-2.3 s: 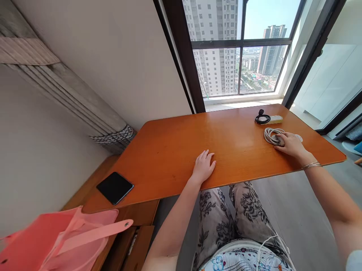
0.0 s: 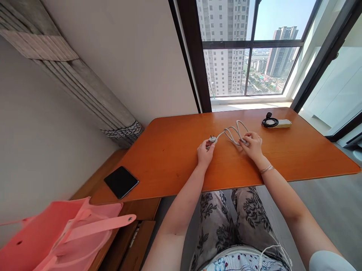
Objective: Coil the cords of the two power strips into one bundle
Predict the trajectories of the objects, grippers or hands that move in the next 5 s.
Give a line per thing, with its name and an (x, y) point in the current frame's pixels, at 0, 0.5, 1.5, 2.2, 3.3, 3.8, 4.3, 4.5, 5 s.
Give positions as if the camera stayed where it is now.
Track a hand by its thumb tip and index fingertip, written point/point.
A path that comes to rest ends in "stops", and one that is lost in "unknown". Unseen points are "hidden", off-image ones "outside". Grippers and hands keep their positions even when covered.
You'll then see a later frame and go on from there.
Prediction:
white power strip with white cord: (247, 141) (249, 140) (267, 155) (266, 155) (278, 157) stops
left hand: (214, 143)/(212, 141) (197, 137)/(197, 137) (201, 142)/(197, 148) (205, 140)/(201, 153) (164, 143)/(169, 146) (182, 136)/(189, 133) (183, 140)/(189, 138) (174, 142)/(182, 140) (176, 140)/(182, 142)
right hand: (240, 140)/(241, 141) (243, 141)/(244, 141) (223, 143)/(222, 130) (215, 141)/(215, 131) (237, 124)/(237, 127) (202, 164)/(201, 154) (215, 144)/(217, 147) (234, 134)/(233, 137) (220, 142)/(219, 144)

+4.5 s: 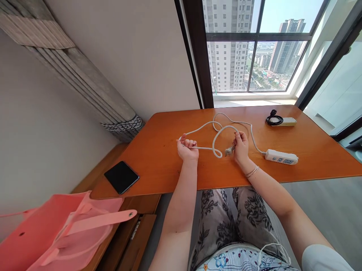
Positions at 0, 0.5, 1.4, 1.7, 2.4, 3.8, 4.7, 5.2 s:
white power strip with white cord: (282, 157) (285, 159) (280, 157) (279, 158) (289, 162) stops
yellowish power strip with black cord: (287, 121) (287, 121) (287, 122) (280, 125) (248, 141) (284, 115) (272, 118) (257, 133)
left hand: (175, 138)/(183, 136) (177, 136)/(183, 138) (206, 138)/(195, 135) (206, 136)/(198, 134) (219, 142)/(216, 134) (232, 123)/(225, 126) (192, 113)/(194, 113) (240, 137)/(237, 135)
right hand: (237, 131)/(236, 135) (223, 140)/(222, 141) (274, 122)/(272, 122) (270, 105)/(270, 108) (240, 118)/(241, 107) (296, 115)/(291, 105) (274, 125)/(277, 113) (256, 137)/(259, 134)

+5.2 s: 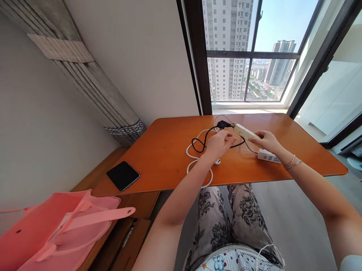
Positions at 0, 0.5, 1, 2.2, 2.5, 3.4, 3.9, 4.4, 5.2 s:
white power strip with white cord: (270, 157) (270, 157) (270, 157) (270, 157) (270, 157) (273, 141) (289, 133) (302, 126) (283, 132)
yellowish power strip with black cord: (248, 135) (248, 149) (249, 152) (258, 141) (256, 142) (267, 136) (287, 118) (307, 110) (289, 105)
left hand: (234, 138)/(231, 137) (233, 145)/(231, 130) (231, 140)/(233, 141) (198, 143)/(197, 139) (215, 144)/(211, 127) (170, 112)/(171, 111) (172, 126)/(172, 128) (179, 143)/(175, 140) (253, 103)/(256, 105)
right hand: (248, 139)/(251, 137) (250, 144)/(244, 150) (252, 146)/(241, 152) (262, 147)/(263, 138) (259, 147)/(262, 144) (256, 116)/(257, 117) (285, 98)/(285, 99) (303, 85)/(304, 85) (283, 61)/(286, 63)

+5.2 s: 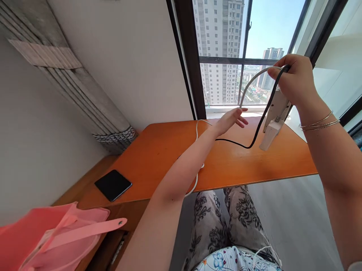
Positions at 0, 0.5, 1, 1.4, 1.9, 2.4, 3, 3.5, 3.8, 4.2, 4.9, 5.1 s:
white power strip with white cord: (270, 135) (290, 135) (275, 145) (274, 144) (260, 142) (254, 141) (254, 144) (249, 153) (231, 162) (232, 163) (241, 161) (244, 159)
yellowish power strip with black cord: (277, 110) (292, 119) (282, 132) (271, 134) (248, 137) (246, 138) (244, 141) (231, 146) (215, 149) (215, 149) (220, 145) (224, 145)
left hand: (245, 109)/(248, 110) (213, 125)/(209, 129) (189, 126)/(181, 132) (166, 79)/(169, 100) (204, 68)/(202, 90) (218, 65)/(212, 81) (234, 131)/(225, 111) (222, 127)/(217, 127) (216, 127)/(213, 129) (220, 135)/(215, 134) (216, 114)/(210, 117) (216, 107)/(210, 114)
right hand: (269, 72)/(272, 74) (287, 94)/(289, 94) (269, 115)/(277, 120) (261, 123)/(264, 121) (210, 102)/(210, 82) (197, 108)/(204, 103) (215, 47)/(215, 65) (262, 35)/(247, 50) (265, 89)/(261, 93) (261, 112)/(263, 118) (212, 162)/(212, 156) (208, 158)/(207, 145)

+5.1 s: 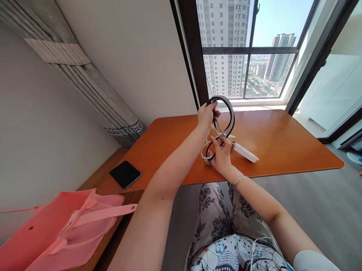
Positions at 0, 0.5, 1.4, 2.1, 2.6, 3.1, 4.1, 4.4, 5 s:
white power strip with white cord: (245, 153) (253, 154) (238, 153) (244, 157) (238, 154) (243, 151) (252, 145) (250, 147) (253, 151)
left hand: (218, 99)/(212, 107) (218, 104)/(214, 114) (222, 119)/(217, 120) (221, 134)/(219, 134) (220, 121)/(217, 123) (223, 114)/(219, 117) (221, 128)/(221, 134) (219, 129)/(216, 135) (217, 138)/(215, 139)
right hand: (211, 152)/(210, 138) (201, 159)/(201, 147) (233, 136)/(249, 128) (236, 113)/(238, 115) (239, 124)/(241, 124) (220, 138)/(222, 140) (234, 134)/(231, 135) (229, 137)/(224, 141) (227, 136)/(225, 130)

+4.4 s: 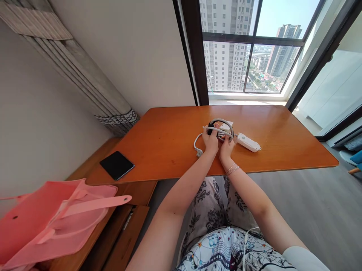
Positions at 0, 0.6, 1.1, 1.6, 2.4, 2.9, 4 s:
white power strip with white cord: (248, 142) (251, 146) (254, 145) (253, 145) (247, 146) (252, 152) (238, 151)
yellowish power strip with black cord: (226, 128) (224, 130) (222, 129) (222, 131) (229, 136) (235, 141) (225, 140)
left hand: (218, 122)/(214, 128) (215, 131)/(213, 133) (215, 133)/(211, 134) (217, 123)/(215, 130) unknown
right hand: (227, 131)/(221, 135) (225, 129)/(224, 123) (220, 129)/(216, 125) (223, 131)/(220, 130) (217, 125)/(217, 125) (224, 137)/(218, 119) (218, 142)/(224, 124)

